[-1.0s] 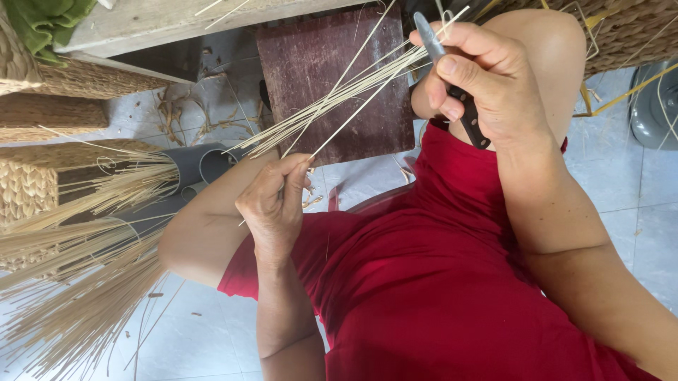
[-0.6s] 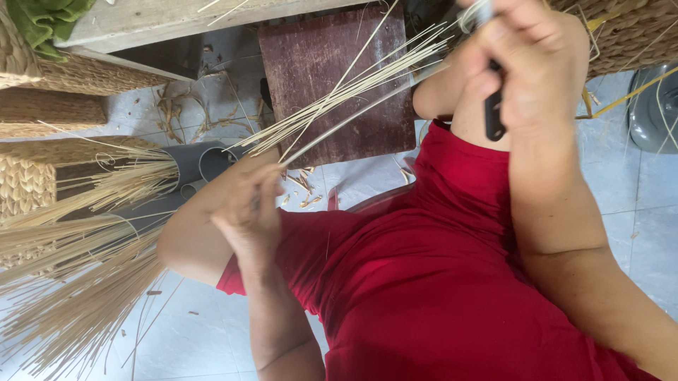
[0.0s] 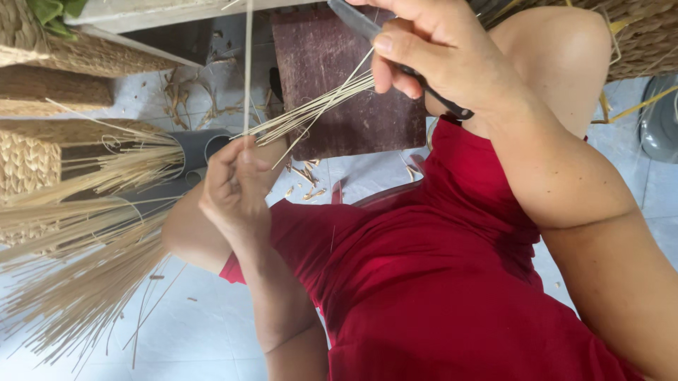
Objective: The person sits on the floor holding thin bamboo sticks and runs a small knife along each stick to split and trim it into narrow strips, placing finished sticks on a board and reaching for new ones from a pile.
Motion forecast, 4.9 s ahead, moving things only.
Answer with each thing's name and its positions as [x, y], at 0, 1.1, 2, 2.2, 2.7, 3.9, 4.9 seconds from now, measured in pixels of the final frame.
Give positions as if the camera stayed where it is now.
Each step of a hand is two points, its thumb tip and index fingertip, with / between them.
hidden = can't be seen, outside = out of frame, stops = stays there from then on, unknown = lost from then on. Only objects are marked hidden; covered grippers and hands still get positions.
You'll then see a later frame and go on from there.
small knife with black handle: [400, 60] [528, 55] [499, 71] [495, 74] [499, 70] [439, 85] [454, 60]
thin bamboo stick: hidden hidden [388, 50] [402, 54] [393, 73] [408, 49] [398, 42]
right hand: [382, 42]/outside outside outside/[511, 26] [518, 4]/[508, 27] [527, 1]/[518, 32] [428, 66]/[399, 53] [446, 39]/outside

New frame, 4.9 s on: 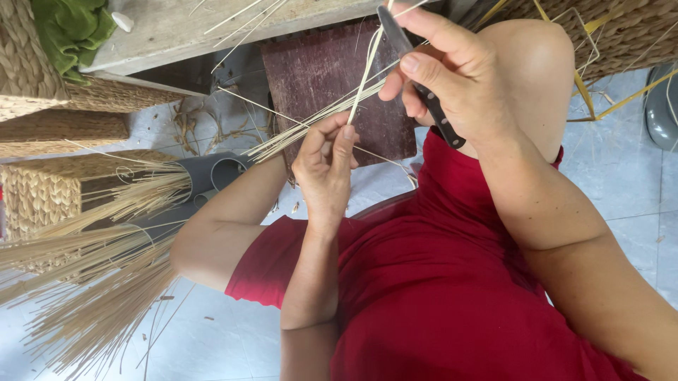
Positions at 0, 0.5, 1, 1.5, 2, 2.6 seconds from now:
small knife with black handle: [420, 78] [370, 126] hidden hidden hidden hidden
thin bamboo stick: [368, 66] [324, 104] [305, 105] [289, 117] [274, 123] [247, 148]
left hand: [348, 129]/[348, 118] [315, 106]/[329, 99] [291, 97]/[303, 93] [264, 100]/[279, 90] [226, 93]/[242, 87] [136, 99]/[144, 85]
right hand: [409, 61]/[397, 11] [379, 125]/[346, 108] [376, 130]/[340, 121] [379, 134]/[339, 132] [387, 158]/[345, 165] [426, 195]/[386, 214]

